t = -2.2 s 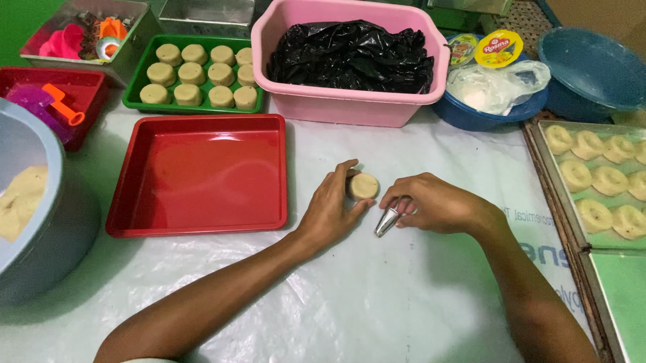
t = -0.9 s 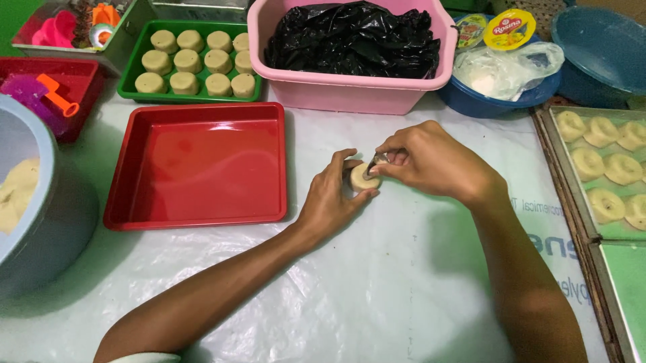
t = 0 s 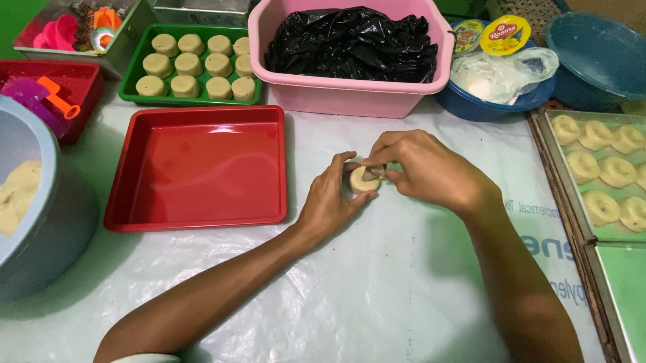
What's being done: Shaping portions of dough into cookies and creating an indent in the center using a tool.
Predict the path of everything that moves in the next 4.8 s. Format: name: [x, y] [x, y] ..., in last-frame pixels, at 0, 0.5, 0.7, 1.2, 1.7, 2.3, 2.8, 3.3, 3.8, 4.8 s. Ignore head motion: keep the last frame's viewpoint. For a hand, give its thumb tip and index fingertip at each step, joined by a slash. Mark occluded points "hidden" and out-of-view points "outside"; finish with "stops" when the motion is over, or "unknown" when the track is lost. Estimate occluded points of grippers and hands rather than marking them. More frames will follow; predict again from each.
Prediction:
right hand: [389, 177]/[372, 171] [387, 179]/[372, 181] [384, 182]/[378, 181] [368, 177]/[381, 175] [378, 182]/[379, 177] [376, 182]/[369, 158] [382, 175]/[378, 175] [372, 176]/[389, 183] [379, 185]/[370, 175] [375, 184]/[380, 182]

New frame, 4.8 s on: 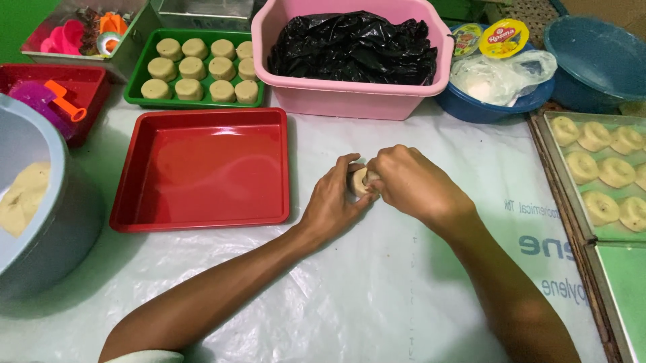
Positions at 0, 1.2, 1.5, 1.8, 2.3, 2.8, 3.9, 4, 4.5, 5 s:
metal piping nozzle: [370, 177] [372, 178] [370, 174] [371, 177] [370, 174] [397, 180] [399, 195] [398, 198] [383, 218] [388, 230]
left hand: [367, 199]/[358, 157] [369, 199]/[359, 159] [368, 199]/[358, 159] [368, 198]/[359, 158] [368, 200]/[359, 163] [377, 200]/[367, 189] stops
right hand: [377, 185]/[381, 183] [377, 186]/[375, 177] [366, 186]/[381, 183] [377, 191]/[368, 176] [368, 185]/[378, 177] [399, 191]/[401, 178] [403, 199]/[416, 200] [402, 202]/[411, 203] [392, 224]/[390, 213] [392, 230]/[392, 214]

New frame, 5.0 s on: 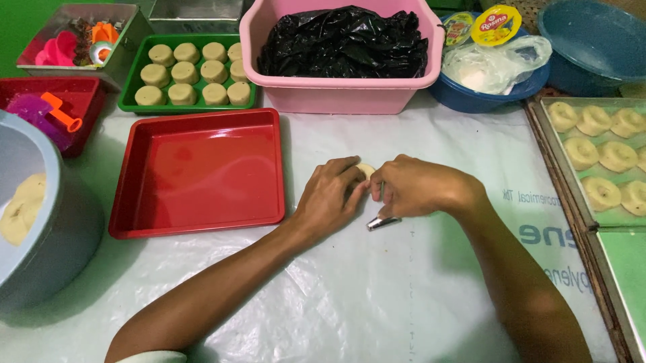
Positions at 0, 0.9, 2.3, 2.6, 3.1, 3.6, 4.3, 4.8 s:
round dough cookie: [365, 172] [363, 179] [357, 162] [363, 161] [360, 157] [374, 152] outside outside
left hand: [366, 185]/[360, 183] [347, 166]/[346, 169] [348, 158]/[328, 138] [352, 164]/[353, 151] [343, 157]/[351, 151] [348, 157]/[349, 148] [529, 302]/[531, 277] [568, 358]/[564, 332]
right hand: [387, 221]/[386, 206] [386, 161]/[385, 161] [365, 149]/[358, 145] [365, 140]/[358, 141] [366, 144]/[355, 136] [365, 145]/[363, 140] outside outside

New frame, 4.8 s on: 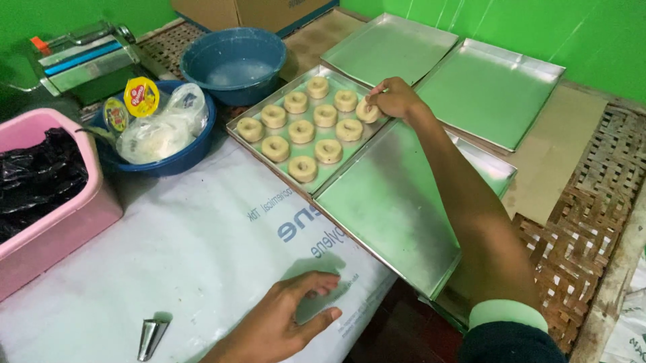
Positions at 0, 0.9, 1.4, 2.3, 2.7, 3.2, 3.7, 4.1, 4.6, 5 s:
round dough cookie: [368, 110] [354, 101] [337, 120] hidden hidden hidden hidden hidden hidden hidden
left hand: [335, 314]/[335, 287] [294, 355]/[302, 346] outside outside outside outside outside outside outside outside
right hand: [369, 100]/[371, 99] [354, 99]/[357, 95] [218, 182]/[218, 174] outside outside outside outside outside outside outside

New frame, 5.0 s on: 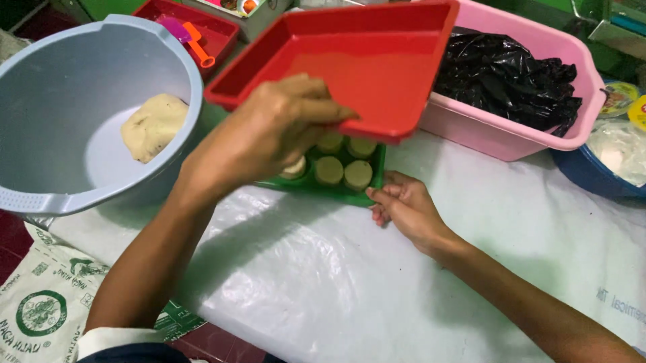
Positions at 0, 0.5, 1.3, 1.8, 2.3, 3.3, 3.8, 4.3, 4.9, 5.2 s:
empty red tray: [338, 66] [302, 19] [309, 47] stops
green tray of dough rounds: [323, 161] [311, 158] [311, 160] [313, 162] [314, 171] [312, 164] [304, 149] stops
round dough cookie: [363, 110] [366, 128] [361, 120] [364, 122] [365, 134] [367, 143] [367, 143] [360, 139] [370, 143] [385, 140]
left hand: [324, 132]/[348, 113] [309, 67]/[328, 56] [316, 82]/[330, 78] [309, 92]/[323, 88] [307, 99]/[317, 87] [361, 194]/[372, 176] [374, 199]/[380, 175] [387, 225]/[372, 161] [377, 216]/[375, 165] [379, 218]/[375, 166]
right hand: [369, 191]/[370, 187] [372, 211]/[375, 184] [368, 219]/[370, 192] [368, 221]/[373, 195] [370, 235]/[375, 207] [372, 228]/[382, 214] [398, 164]/[399, 158] [360, 137]/[360, 128] [369, 150]/[370, 137] [384, 147]/[384, 131]

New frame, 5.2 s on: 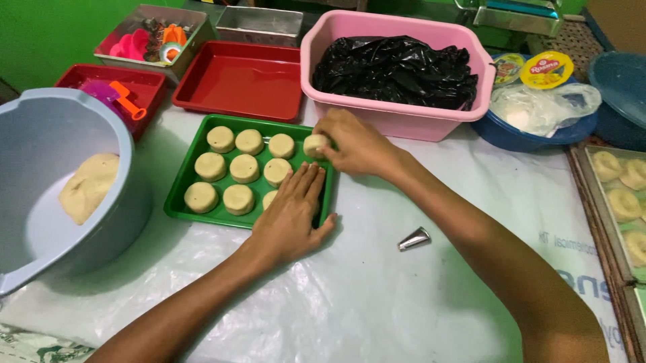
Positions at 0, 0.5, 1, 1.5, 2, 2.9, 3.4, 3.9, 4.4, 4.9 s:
metal piping nozzle: [414, 239] [414, 239] [414, 239] [417, 236] [432, 199] [423, 195] [423, 196] [420, 204] [413, 196] [415, 202]
round dough cookie: [316, 146] [398, 190] [407, 189] [401, 188] [413, 194] [419, 208] stops
left hand: [334, 218]/[321, 172] [359, 219]/[362, 178] [399, 213]/[389, 160] [400, 206]/[386, 158] [408, 215]/[409, 164] [414, 224]/[407, 169] stops
right hand: [325, 153]/[322, 139] [401, 184]/[392, 174] [429, 198]/[424, 188] [440, 250]/[428, 233] [443, 210]/[433, 183] [430, 205]/[436, 189] [430, 205]/[434, 189] [433, 214]/[421, 206] [413, 208]/[420, 194] [424, 207]/[420, 199]

